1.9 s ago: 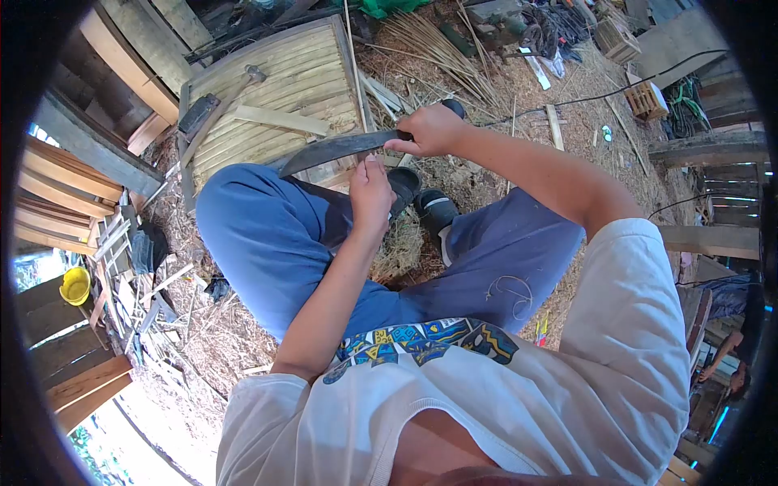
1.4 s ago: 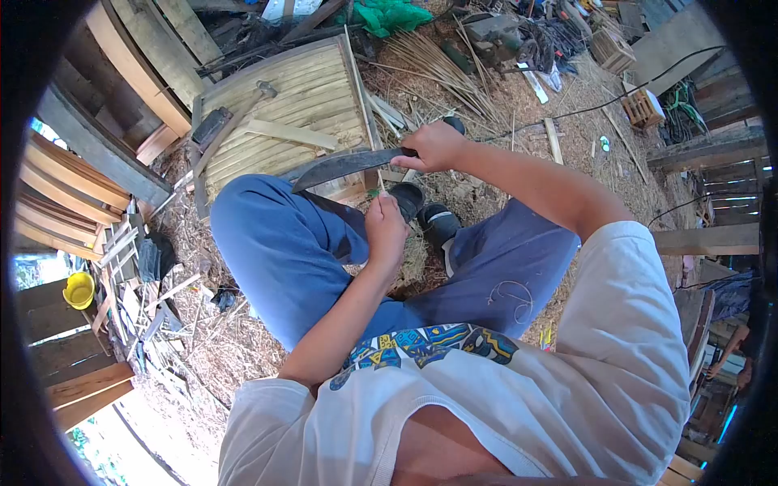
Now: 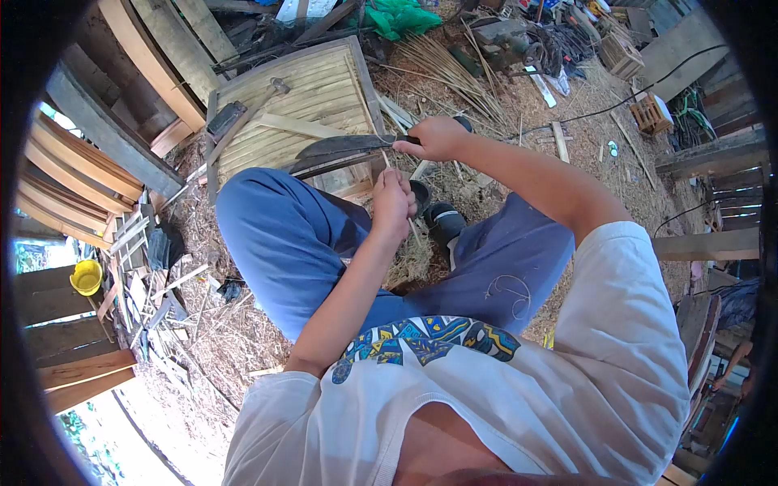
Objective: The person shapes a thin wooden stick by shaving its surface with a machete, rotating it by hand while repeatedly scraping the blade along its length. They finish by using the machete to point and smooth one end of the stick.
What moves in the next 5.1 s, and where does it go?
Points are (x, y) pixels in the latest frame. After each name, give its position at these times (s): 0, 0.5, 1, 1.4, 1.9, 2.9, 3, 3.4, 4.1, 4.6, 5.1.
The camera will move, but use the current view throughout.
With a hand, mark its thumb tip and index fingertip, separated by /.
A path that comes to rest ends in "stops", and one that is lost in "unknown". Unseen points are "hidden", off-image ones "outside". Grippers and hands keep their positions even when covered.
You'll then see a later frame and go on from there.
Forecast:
machete with black handle: (374, 142) (374, 141) (371, 145) (377, 138) (439, 106) (608, 48) (612, 47) (614, 41) (614, 53) (619, 57) (615, 36)
thin wooden stick: (385, 158) (396, 184) (399, 204) (420, 232) (380, 171) (460, 12) (469, 15) (471, 28) (475, 65) (459, 63) (461, 60)
left hand: (391, 168)/(403, 174) (409, 208)/(417, 220) (397, 181)/(408, 192) (425, 227)/(429, 243) (373, 159)/(392, 166) (458, 10)/(456, 4) (471, 14)/(468, 7) (486, 23)/(486, 21) (470, 39)/(503, 107) (482, 43)/(479, 14) (462, 64)/(457, 80)
right hand: (397, 149)/(423, 147) (397, 149)/(424, 146) (398, 152)/(426, 149) (396, 146)/(424, 147) (429, 84)/(445, 120) (583, 50)/(570, 59) (587, 50)/(574, 57) (586, 38)/(574, 42) (587, 38)/(580, 44) (591, 41)/(584, 44) (594, 35)/(567, 38)

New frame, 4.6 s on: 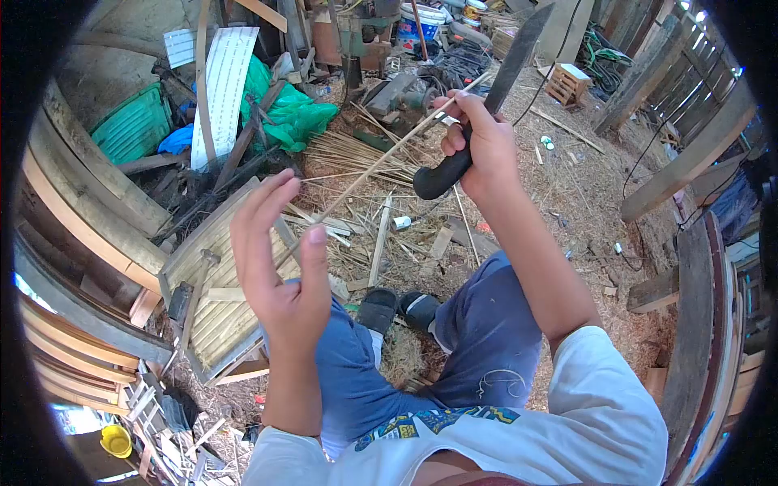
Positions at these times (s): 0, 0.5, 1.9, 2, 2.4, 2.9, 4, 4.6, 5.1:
machete with black handle: (498, 90) (481, 71) (356, 139) (362, 132) (347, 181) (350, 189) (499, 103) (458, 104) (452, 95)
thin wooden stick: (334, 207) (329, 214) (353, 237) (360, 237) (357, 232) (363, 234) (354, 227) (375, 213) (387, 215)
left hand: (319, 222)/(302, 186) (328, 224)/(336, 235) (352, 240)/(363, 256) (357, 242)/(368, 258) (354, 237)/(365, 253) (361, 242)/(370, 259) (353, 240)/(362, 257) (377, 239)/(382, 251) (393, 243)/(388, 250)
right hand: (459, 93)/(454, 100) (457, 89)/(431, 109) (387, 169)/(422, 180) (394, 168)/(424, 180) (382, 199)/(422, 193) (385, 205)/(416, 195) (491, 113)/(471, 141) (427, 132)/(417, 141) (415, 139)/(414, 142)

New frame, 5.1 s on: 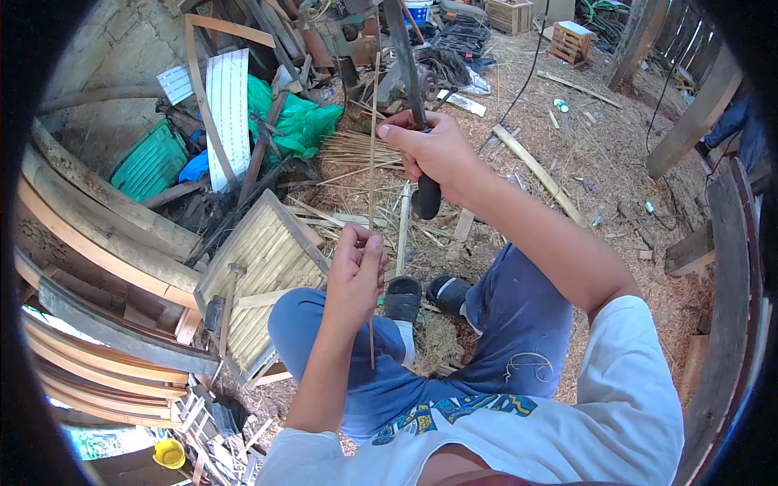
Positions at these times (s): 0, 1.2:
machete with black handle: (410, 79) (362, 100)
thin wooden stick: (371, 209) (380, 194)
left hand: (381, 236)/(378, 243) (336, 139)/(336, 124)
right hand: (380, 131)/(385, 133) (374, 181)/(379, 176)

